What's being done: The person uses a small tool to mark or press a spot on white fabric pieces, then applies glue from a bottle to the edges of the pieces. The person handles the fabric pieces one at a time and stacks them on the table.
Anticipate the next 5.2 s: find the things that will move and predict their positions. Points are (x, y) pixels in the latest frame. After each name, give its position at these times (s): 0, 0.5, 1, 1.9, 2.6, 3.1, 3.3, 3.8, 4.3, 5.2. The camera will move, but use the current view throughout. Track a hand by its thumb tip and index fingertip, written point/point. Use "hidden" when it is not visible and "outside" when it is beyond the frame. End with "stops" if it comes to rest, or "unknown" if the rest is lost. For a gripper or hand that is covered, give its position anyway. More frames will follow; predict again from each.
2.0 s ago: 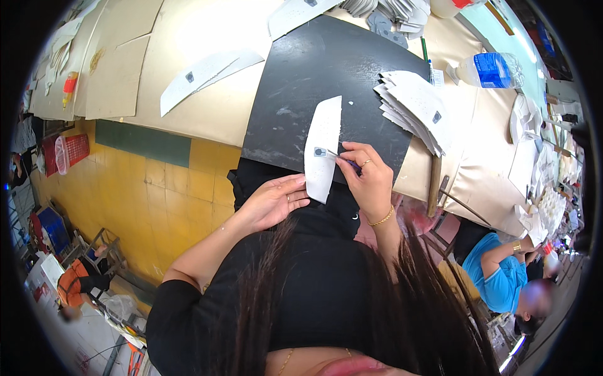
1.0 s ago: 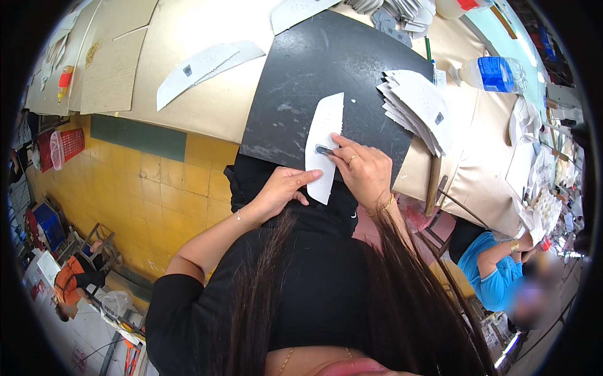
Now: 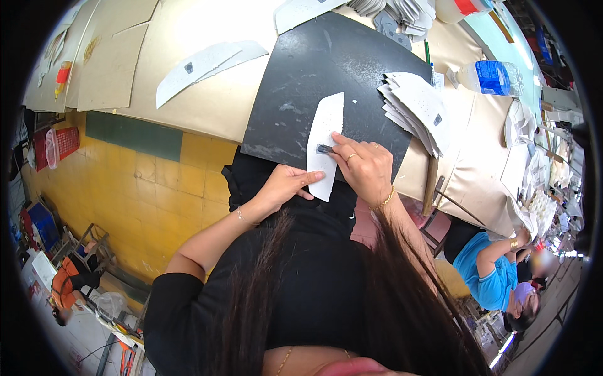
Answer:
small dark thread snips: (327, 149) (371, 111) (376, 152) (319, 154) (317, 153) (316, 154) (315, 154) (320, 154) (320, 153) (361, 146)
white curved fabric piece with gray patch: (324, 147) (336, 165) (312, 147) (312, 150) (311, 150) (311, 151) (311, 151) (311, 151) (311, 151) (318, 1)
left hand: (323, 172)/(323, 179) (325, 193)/(320, 194) (319, 178)/(322, 182) (317, 170)/(316, 186) (318, 170)/(317, 185) (318, 168)/(318, 184) (318, 170)/(318, 184) (317, 167)/(317, 182) (316, 169)/(316, 183) (251, 6)/outside
right hand: (336, 155)/(342, 152) (364, 107)/(369, 106) (357, 145)/(364, 141) (327, 158)/(333, 156) (328, 157)/(333, 156) (325, 159)/(333, 157) (325, 158)/(331, 156) (330, 159)/(336, 158) (327, 157)/(330, 150) (350, 140)/(354, 140)

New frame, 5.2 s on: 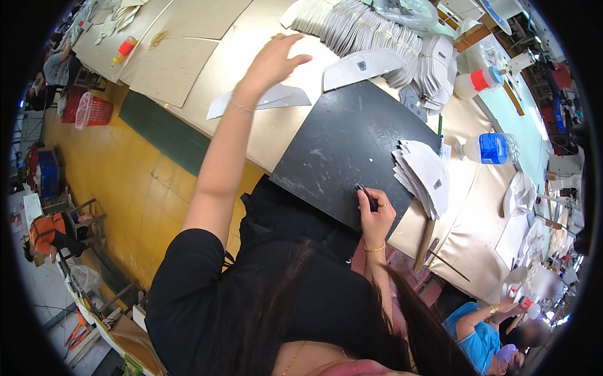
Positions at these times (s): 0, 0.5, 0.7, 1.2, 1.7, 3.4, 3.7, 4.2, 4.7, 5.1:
small dark thread snips: (369, 199) (369, 198) (373, 200) (379, 211) (366, 201) (356, 199) (369, 198) (383, 202) stops
white curved fabric piece with gray patch: (259, 96) (255, 94) (260, 104) (344, 192) (343, 192) (351, 197) (351, 193) (367, 128) (347, 68) (347, 68)
white curved fabric piece with gray patch: (290, 99) (290, 99) (290, 99) (290, 99) (290, 99) (290, 99) (290, 99) (290, 99) (290, 99) (258, 96)
left hand: (308, 60)/(300, 38) (239, 108)/(236, 90) (259, 115)/(258, 108) (318, 211)/(329, 219) (327, 217)/(334, 222) (337, 221)/(339, 232) (336, 218)/(339, 228) (334, 126)/(341, 118) (280, 80)/(271, 70) (259, 107)/(250, 88)
right hand: (361, 192)/(364, 193) (360, 192)/(365, 194) (364, 191)/(367, 192) (370, 201)/(372, 201) (363, 202)/(366, 199) (361, 202)/(364, 202) (373, 201)/(374, 199) (375, 195)/(378, 195) stops

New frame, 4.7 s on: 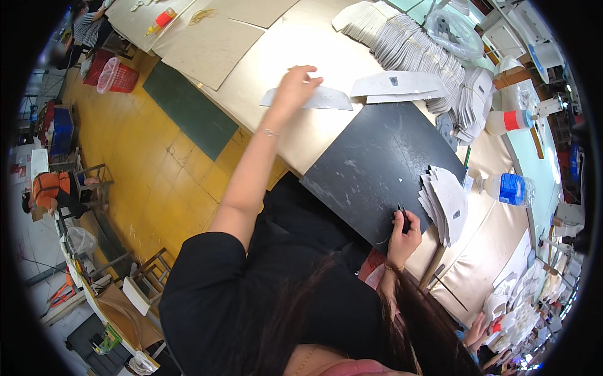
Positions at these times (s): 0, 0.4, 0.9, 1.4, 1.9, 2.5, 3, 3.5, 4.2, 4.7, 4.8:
small dark thread snips: (405, 220) (405, 220) (403, 219) (399, 230) (404, 228) (409, 225) (376, 215) (357, 209) stops
white curved fabric piece with gray patch: (316, 98) (310, 97) (346, 132) (419, 200) (420, 204) (410, 185) (353, 205) stops
left hand: (324, 83)/(316, 70) (297, 105)/(291, 84) (327, 128)/(329, 123) (395, 182)/(402, 173) (396, 186)/(405, 178) (384, 176)/(387, 170) (335, 221)/(339, 230) (346, 220)/(343, 231) stops
right hand: (399, 212)/(401, 213) (399, 212)/(402, 213) (397, 213)/(400, 213) (395, 215)/(402, 210) (395, 218)/(401, 209) (403, 217)/(405, 216) (376, 217)/(380, 213) (363, 217)/(366, 214) (364, 214)/(366, 210) stops

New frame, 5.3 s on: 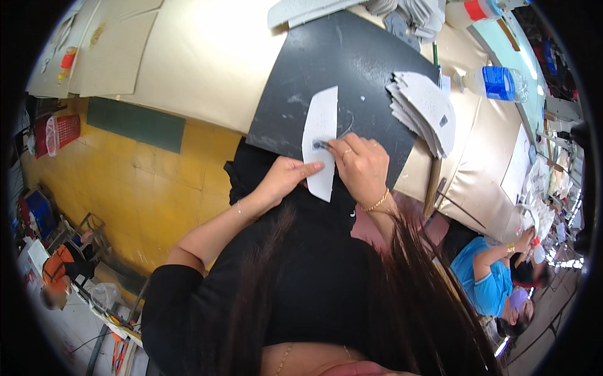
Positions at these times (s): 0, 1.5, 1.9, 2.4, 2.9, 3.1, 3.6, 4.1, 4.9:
small dark thread snips: (324, 145) (359, 137) (363, 145) (303, 89) (56, 204) (57, 239) (79, 230) (69, 253) (77, 265)
white curved fabric piece with gray patch: (319, 143) outside outside (223, 15) (58, 217) (71, 271) (103, 295) (100, 302) (85, 302)
white curved fabric piece with gray patch: hidden (316, 5) (330, 14) (249, 36) (54, 202) (59, 245) (87, 239) (75, 258) (81, 269)
left hand: (320, 165)/(319, 178) (296, 6)/outside (313, 16)/(305, 6) (206, 54)/(222, 34) (70, 238)/(78, 236) (83, 285)/(88, 283) (100, 299)/(104, 295) (102, 304)/(104, 303) (87, 304)/(88, 303)
right hand: (335, 150)/(336, 146) (355, 134)/(359, 132) (353, 140)/(357, 136) (282, 79)/(269, 70) (55, 219)/(65, 215) (61, 249)/(66, 247) (84, 239)/(86, 235) (74, 260)/(76, 256) (80, 270)/(82, 268)

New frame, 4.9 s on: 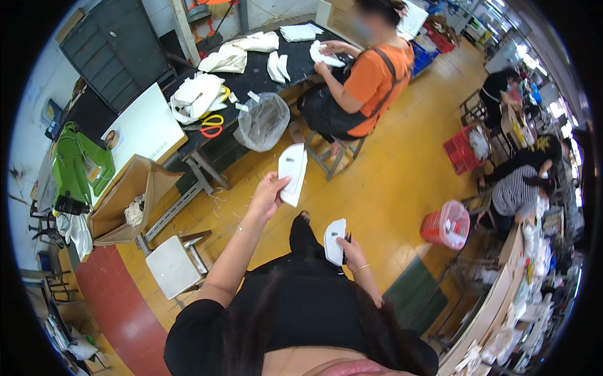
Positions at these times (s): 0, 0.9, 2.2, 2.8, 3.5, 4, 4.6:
small dark thread snips: (348, 241) (326, 115) hidden hidden hidden hidden hidden
white curved fabric piece with gray patch: (292, 171) (297, 40) hidden hidden hidden hidden hidden
white curved fabric piece with gray patch: (334, 240) (314, 112) hidden hidden hidden hidden hidden
left hand: (285, 176)/(283, 175) (296, 48)/(293, 52) (320, 158)/(321, 160) (268, 306)/(270, 304) outside outside outside
right hand: (337, 236)/(335, 233) (316, 112)/(317, 114) (316, 212)/(312, 216) (241, 309)/(239, 303) (245, 342)/(244, 337) outside outside

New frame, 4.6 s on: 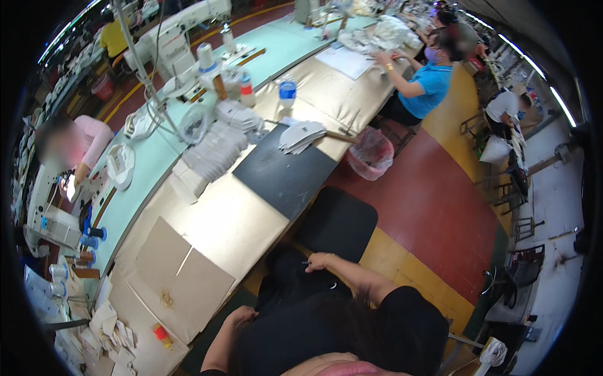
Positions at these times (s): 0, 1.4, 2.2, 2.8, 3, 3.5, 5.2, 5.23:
small dark thread snips: hidden (309, 150) (322, 115) (327, 111) hidden hidden (328, 122) (328, 122)
fanned stack of white fabric pieces: (301, 135) (301, 135) (295, 140) (278, 129) (265, 153) (272, 169) stops
clear glue bottle with blue label: (287, 93) (287, 93) (287, 93) (287, 93) (287, 93) (283, 92) (325, 94) (324, 96)
left hand: (258, 311)/(253, 316) (323, 247)/(321, 257) (315, 137)/(312, 123) (275, 129)/(258, 125) (255, 159)/(245, 160) (262, 195)/(245, 201) (270, 158)/(263, 157) (271, 168)/(263, 167)
right hand: (306, 273)/(311, 268) (304, 157)/(302, 148) (319, 122)/(320, 112) (320, 118)/(318, 110) (312, 116)/(310, 108) (280, 106)/(283, 99) (328, 90)/(314, 93) (328, 93)/(314, 96)

